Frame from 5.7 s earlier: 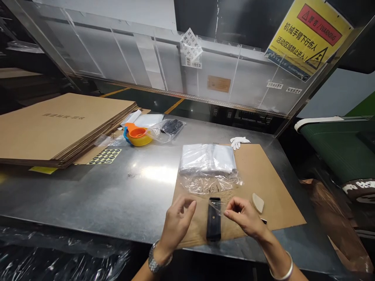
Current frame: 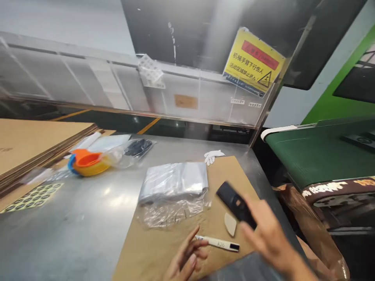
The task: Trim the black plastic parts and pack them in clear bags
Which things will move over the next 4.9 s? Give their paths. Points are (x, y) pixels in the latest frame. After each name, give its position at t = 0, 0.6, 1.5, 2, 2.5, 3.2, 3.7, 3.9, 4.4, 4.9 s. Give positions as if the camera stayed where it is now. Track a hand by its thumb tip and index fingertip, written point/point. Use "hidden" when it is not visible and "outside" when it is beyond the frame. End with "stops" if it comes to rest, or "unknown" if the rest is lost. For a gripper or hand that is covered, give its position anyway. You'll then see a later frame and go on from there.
black plastic housing: (237, 206) outside outside outside outside outside outside outside outside outside
beige wedge-shaped block: (230, 224) (220, 227) outside outside outside (165, 279) outside outside (229, 219) (231, 221)
right hand: (245, 218)/(247, 193) (217, 232)/(215, 220) outside outside outside outside/(152, 273) outside outside (226, 220)/(228, 212) outside

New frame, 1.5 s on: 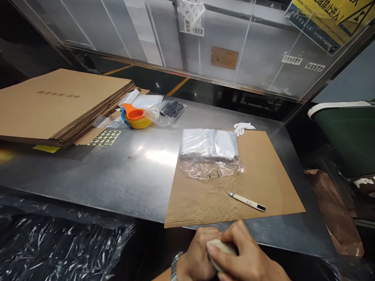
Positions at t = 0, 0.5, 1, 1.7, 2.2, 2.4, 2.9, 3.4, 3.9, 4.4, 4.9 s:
black plastic housing: (211, 235) (210, 238) (203, 220) (209, 229) (192, 211) (189, 213) (202, 227) (215, 247) (219, 243) (212, 251) (212, 252)
beige wedge-shaped block: (221, 251) (226, 234) (231, 244) (217, 215) (189, 241) (194, 239) (258, 187) stops
left hand: (225, 258)/(217, 264) (221, 255)/(228, 223) (196, 199)/(209, 197) (203, 199)/(220, 199) (193, 189)/(203, 200) (185, 194)/(193, 201) (199, 231)/(215, 204) (206, 269)/(230, 245) (217, 245)/(223, 223) (208, 228)/(227, 240) (208, 229)/(223, 250)
right hand: (226, 269)/(211, 243) (228, 253)/(221, 219) (235, 251)/(230, 229) (214, 227)/(207, 209) (193, 251)/(187, 232) (193, 251)/(179, 252) (256, 187)/(257, 182) (231, 239)/(221, 229) (227, 230)/(227, 216) (226, 246)/(224, 232) (225, 245)/(223, 234)

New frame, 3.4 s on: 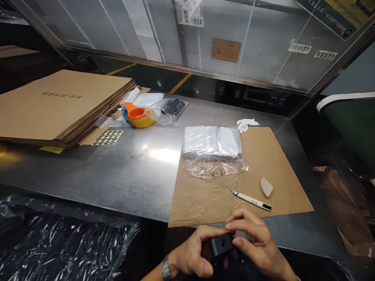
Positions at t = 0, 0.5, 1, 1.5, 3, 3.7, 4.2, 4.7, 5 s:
black plastic housing: (221, 251) (225, 245) (217, 254) (218, 254) (193, 214) (190, 214) (189, 215) (175, 218) (172, 221)
cream utility knife: (251, 201) (251, 201) (251, 201) (251, 201) (210, 262) (210, 261) (209, 263) (208, 260) (203, 262)
left hand: (212, 276)/(237, 248) (223, 248)/(229, 224) (212, 230)/(233, 242) (213, 230)/(229, 253) (181, 197)/(203, 195) (176, 203)/(201, 207) (176, 206)/(198, 207) (156, 213)/(175, 194) (152, 221)/(171, 197)
right hand: (237, 242)/(227, 231) (233, 233)/(233, 217) (233, 250)/(230, 234) (231, 247)/(229, 236) (205, 261)/outside (204, 257)/outside (202, 260)/outside (211, 264)/(202, 242) (209, 261)/(201, 246)

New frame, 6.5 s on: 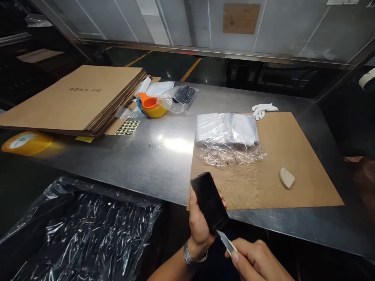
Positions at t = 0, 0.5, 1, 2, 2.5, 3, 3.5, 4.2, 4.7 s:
black plastic housing: (209, 202) (207, 203) (207, 200) (210, 204) (214, 204) (215, 204) (224, 209) (235, 215) (241, 240)
cream utility knife: hidden hidden (249, 235) (241, 234) (247, 232) (243, 231) (238, 265) (239, 228) (257, 208)
left hand: (195, 189)/(212, 178) (191, 193)/(211, 183) (192, 188)/(208, 177) (195, 191)/(214, 185) (202, 186)/(222, 187) (202, 187)/(222, 190) unknown

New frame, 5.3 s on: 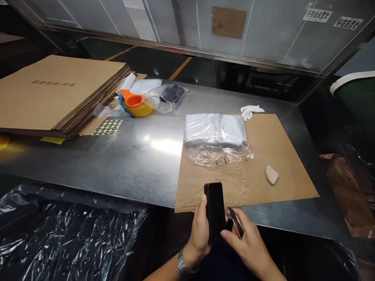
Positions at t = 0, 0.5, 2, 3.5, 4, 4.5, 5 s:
black plastic housing: (215, 212) (223, 232) (222, 206) (224, 228) (223, 228) (224, 228) (227, 227)
cream utility knife: (237, 223) (246, 200) (247, 223) (235, 215) (233, 218) (232, 217) (236, 210)
left hand: (205, 195)/(222, 209) (216, 203)/(233, 226) (204, 191)/(213, 184) (222, 218)/(212, 196) (223, 222)/(214, 197) stops
right hand: (224, 230)/(225, 218) (232, 200)/(233, 205) (234, 226)/(238, 214) (238, 218)/(231, 212) (235, 223)/(229, 211) (235, 223)/(229, 209) (239, 213)/(231, 216)

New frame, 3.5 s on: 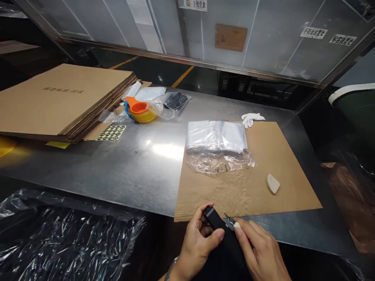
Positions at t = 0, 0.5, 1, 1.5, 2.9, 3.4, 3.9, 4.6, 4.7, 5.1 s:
black plastic housing: (226, 240) (225, 241) (225, 240) (228, 240) (227, 192) stops
cream utility knife: (236, 226) (234, 230) (234, 229) (237, 222) hidden hidden hidden hidden hidden (257, 193)
right hand: (240, 230)/(232, 223) (237, 235)/(230, 222) (237, 236)/(230, 219) (240, 224)/(232, 228) (229, 152)/(230, 149) (235, 156)/(229, 158) (238, 162)/(231, 158) (243, 165)/(238, 165) (246, 168)/(241, 168) (239, 165)/(236, 157)

